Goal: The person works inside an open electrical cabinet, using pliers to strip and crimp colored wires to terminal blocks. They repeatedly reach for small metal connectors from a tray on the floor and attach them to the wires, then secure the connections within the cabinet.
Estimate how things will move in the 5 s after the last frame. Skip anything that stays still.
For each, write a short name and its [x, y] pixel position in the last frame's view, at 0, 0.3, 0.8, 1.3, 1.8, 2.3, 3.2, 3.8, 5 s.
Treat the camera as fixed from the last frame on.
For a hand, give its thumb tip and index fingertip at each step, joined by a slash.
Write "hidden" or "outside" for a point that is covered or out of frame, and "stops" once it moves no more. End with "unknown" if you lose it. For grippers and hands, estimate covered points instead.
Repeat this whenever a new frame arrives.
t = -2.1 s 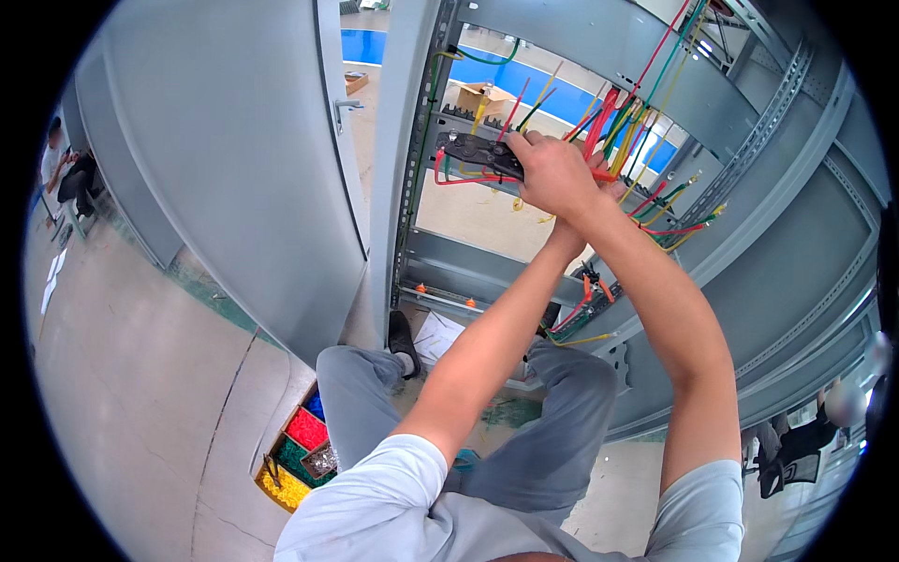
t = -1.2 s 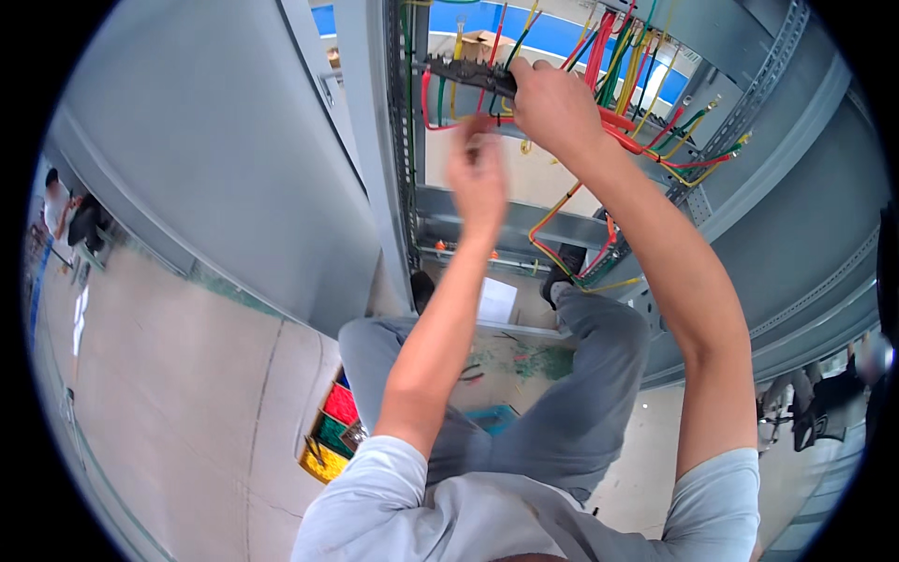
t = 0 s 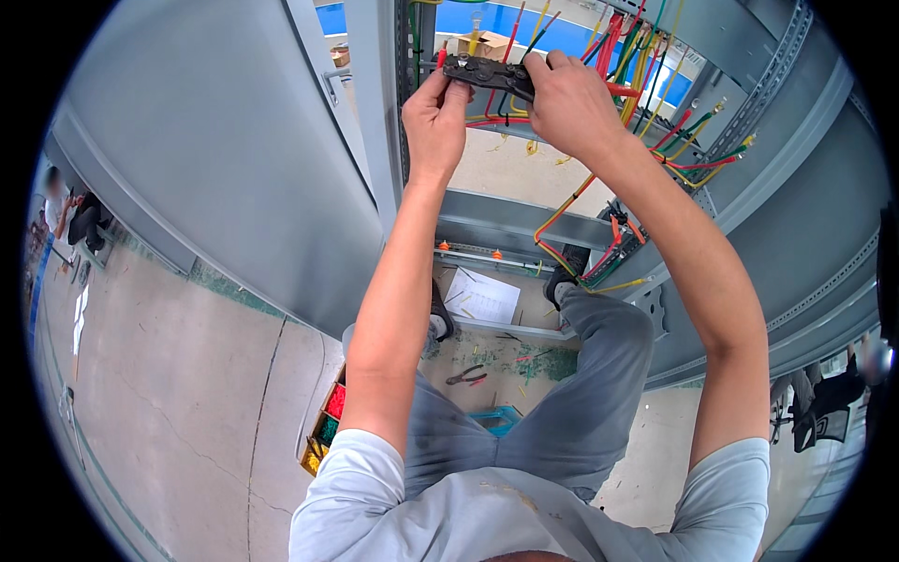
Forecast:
black crimping pliers with red handles: [520, 80] [519, 82] [516, 87] [502, 92] [495, 93] [499, 95] [521, 77] [559, 67] [517, 372]
thick red wire: [441, 59] [440, 61] [441, 63] [422, 69] [438, 114] [438, 114] [472, 46] [449, 50] hidden
left hand: [463, 77]/[471, 76] [463, 79]/[473, 78] [464, 83]/[472, 78] [450, 100]/[445, 80] [623, 119]/[599, 86] [600, 104]/[624, 130] [469, 73]/[461, 62] [466, 70]/[457, 53] [382, 431]/[378, 430]
right hand: [542, 93]/[538, 72] [542, 95]/[537, 73] [537, 105]/[531, 79] [525, 106]/[521, 74] [517, 104]/[511, 79] [522, 107]/[521, 91] [537, 98]/[538, 75] [569, 91]/[567, 63] [525, 383]/[501, 389]

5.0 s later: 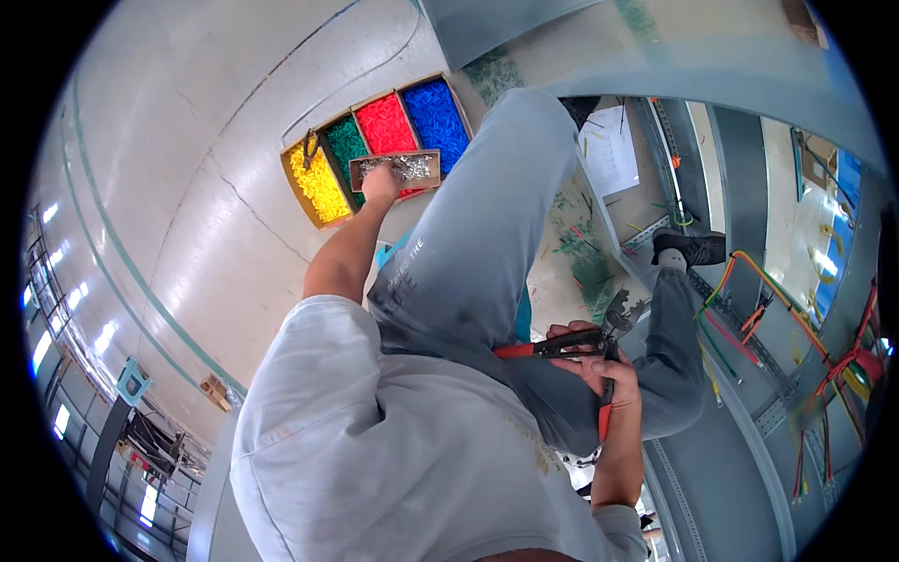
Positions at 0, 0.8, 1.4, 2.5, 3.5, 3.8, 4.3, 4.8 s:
black crimping pliers with red handles: [604, 340] [591, 345] [642, 447] [638, 465] [807, 464] hidden hidden hidden
small metal ring terminal: hidden hidden [708, 360] [681, 417] hidden hidden hidden hidden
left hand: [397, 175]/[393, 168] [383, 177]/[378, 171] [705, 363]/[719, 349] [684, 418]/[694, 404] unknown
right hand: [601, 368]/[572, 322] [587, 374]/[559, 328] [625, 474]/[612, 435] [628, 484]/[599, 474] [795, 470]/[796, 448] [869, 387]/[864, 373] unknown

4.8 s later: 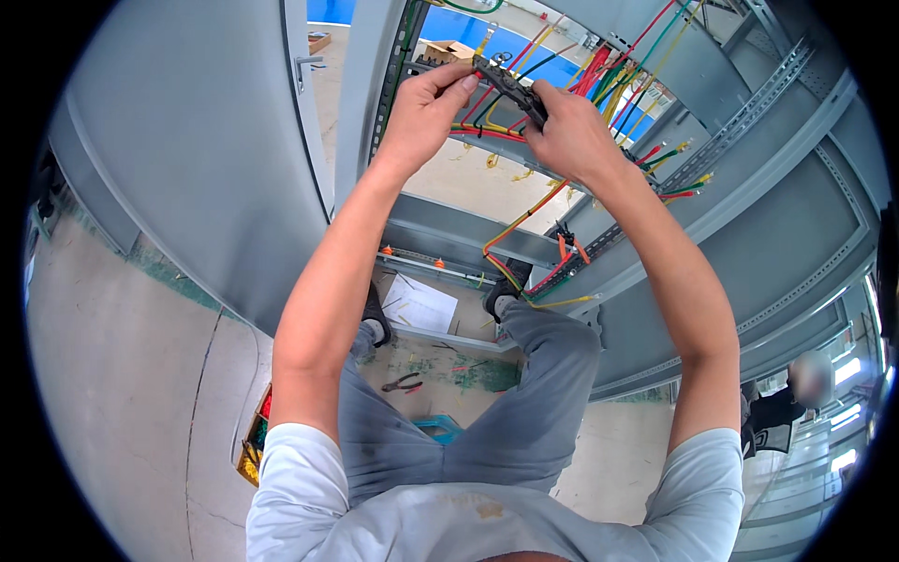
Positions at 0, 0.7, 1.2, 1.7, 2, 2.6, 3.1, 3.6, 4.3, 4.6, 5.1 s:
black crimping pliers with red handles: [534, 108] [491, 101] [461, 94] [487, 92] [489, 93] [490, 88] [490, 87] [484, 91] [478, 104] [477, 97] [491, 67]
thick red wire: [473, 73] [463, 93] [463, 93] [463, 93] [431, 71] hidden hidden [428, 106] stops
left hand: [476, 81]/[482, 76] [468, 148]/[444, 118] [555, 114]/[572, 132] [422, 105]/[404, 87] [431, 74]/[437, 68] [431, 73]/[439, 70] [433, 73]/[442, 70] [493, 182]/[472, 144] [566, 150]/[586, 172] [580, 146]/[583, 146] [438, 130]/[409, 112]
right hand: [534, 122]/[543, 106] [502, 118]/[510, 102] [482, 110]/[483, 101] [501, 109]/[507, 96] [501, 110]/[507, 90] [503, 107]/[508, 79] [504, 106]/[509, 81] [502, 110]/[506, 89] [488, 132]/[496, 122] [496, 115]/[500, 105] [507, 106]/[507, 102]

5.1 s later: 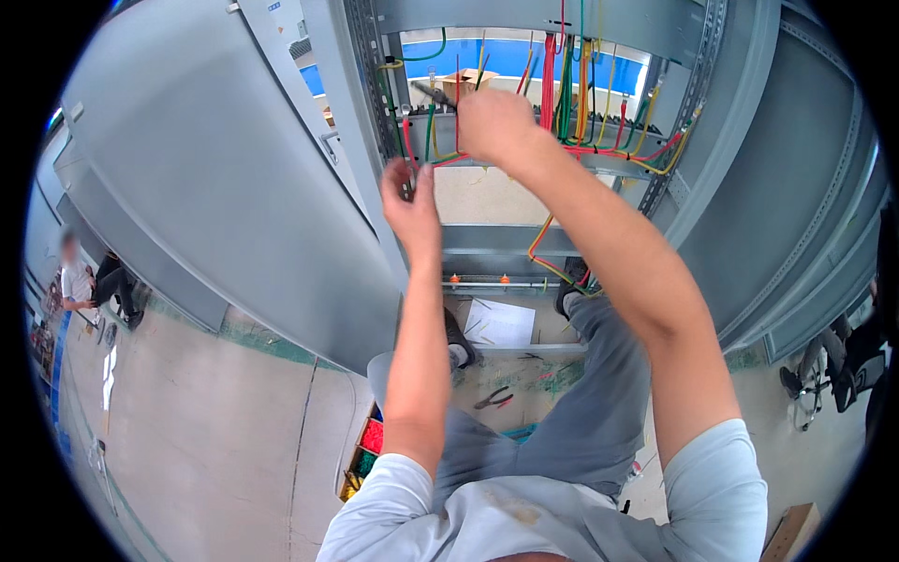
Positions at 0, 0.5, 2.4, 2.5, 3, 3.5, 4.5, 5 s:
black crimping pliers with red handles: [452, 101] [563, 202] [552, 287] [552, 287] [548, 291] [546, 292] [557, 282] [582, 271]
small metal ring terminal: hidden [410, 110] [410, 91] [410, 91] [410, 91] [420, 86] [446, 76] [483, 85]
thick red wire: [407, 140] [412, 135] [401, 126] [401, 126] [401, 126] [405, 115] [467, 101] [541, 112]
thick yellow wire: [434, 133] [434, 133] [459, 96] [469, 91] [469, 91] [469, 91] [446, 109] [439, 116]
thick green wire: [428, 133] [428, 133] [435, 111] [422, 92] [430, 87] [443, 96] [477, 120] [500, 115]
left hand: [431, 167]/[408, 160] [437, 138]/[438, 139] [423, 133]/[432, 141] [420, 132]/[430, 138] [420, 129]/[431, 130] [429, 132]/[431, 120] [422, 100]/[425, 86] [423, 99]/[400, 75]
right hand: [476, 127]/[479, 123] [560, 229]/[563, 227] [547, 303]/[549, 302] [547, 303]/[549, 302] [544, 307]/[546, 307] [541, 308]/[541, 306] [551, 298]/[551, 298] [576, 287]/[575, 290]

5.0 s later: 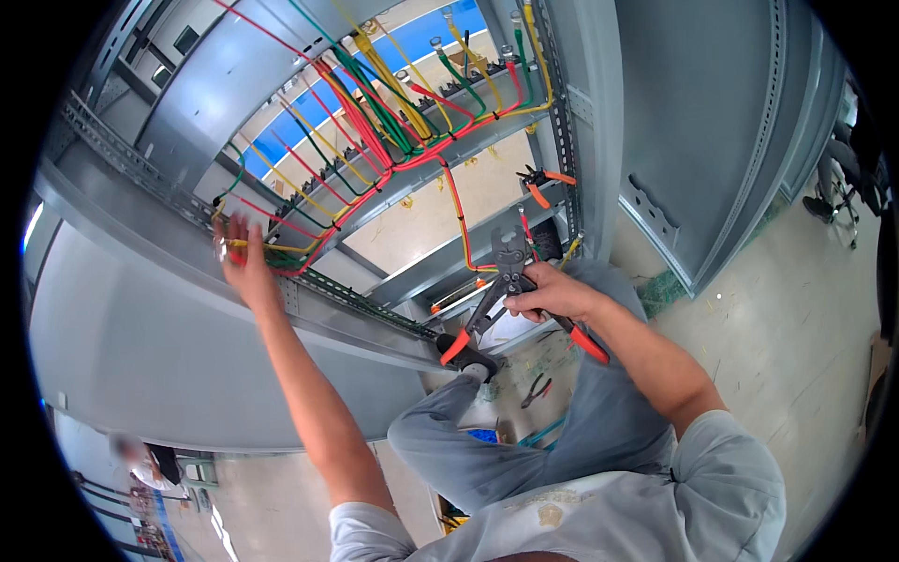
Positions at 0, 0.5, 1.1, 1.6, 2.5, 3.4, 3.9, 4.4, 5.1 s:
black crimping pliers with red handles: [510, 282] [530, 275] [539, 273] [537, 275] [503, 307] [392, 501] [441, 495] [446, 485] [446, 485]
thick red wire: [441, 101] [446, 87] [441, 83] [441, 73] hidden hidden hidden hidden hidden
left hand: [251, 231]/[223, 222] [440, 88]/[441, 83] [435, 77]/[437, 74] [432, 50]/[430, 39] [506, 357]/[499, 348] [425, 504]/[439, 500] [464, 488]/[470, 483] [473, 481]/[482, 480] [422, 419]/[403, 411]
right hand: [509, 306]/[515, 305] [522, 304]/[527, 303] [529, 300]/[529, 300] [528, 301]/[529, 300] [521, 313]/[512, 305] [457, 369]/[460, 364] [529, 373]/[533, 370] [554, 373]/[560, 368] [559, 392]/[563, 389]

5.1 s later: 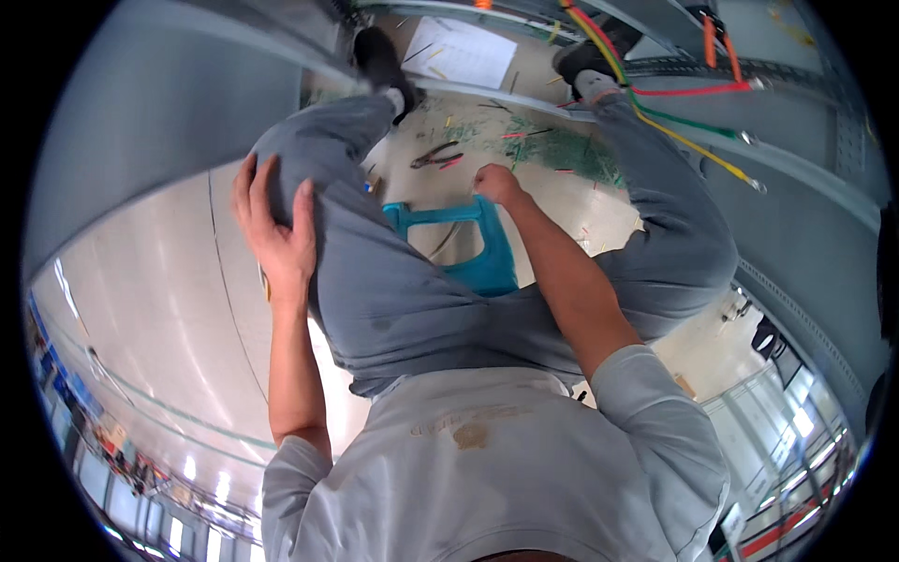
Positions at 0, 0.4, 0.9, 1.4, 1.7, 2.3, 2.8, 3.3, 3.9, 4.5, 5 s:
left hand: [304, 184]/[276, 157] [292, 191]/[262, 171] [284, 194]/[252, 179] [287, 189]/[254, 175] [283, 202]/[245, 186] [282, 204]/[249, 183] [285, 200]/[252, 178] [403, 170]/[388, 125] [533, 207]/[521, 175] [507, 237]/[503, 206] [476, 222]/[471, 197]
right hand: [472, 185]/[476, 182] [476, 133]/[478, 151] [636, 144]/[635, 138] [677, 136]/[675, 145] [684, 163]/[689, 158] [709, 209]/[708, 206] [652, 197]/[658, 196] [661, 208]/[667, 210] [660, 189]/[667, 191] [651, 185]/[658, 186] [650, 187]/[655, 187]

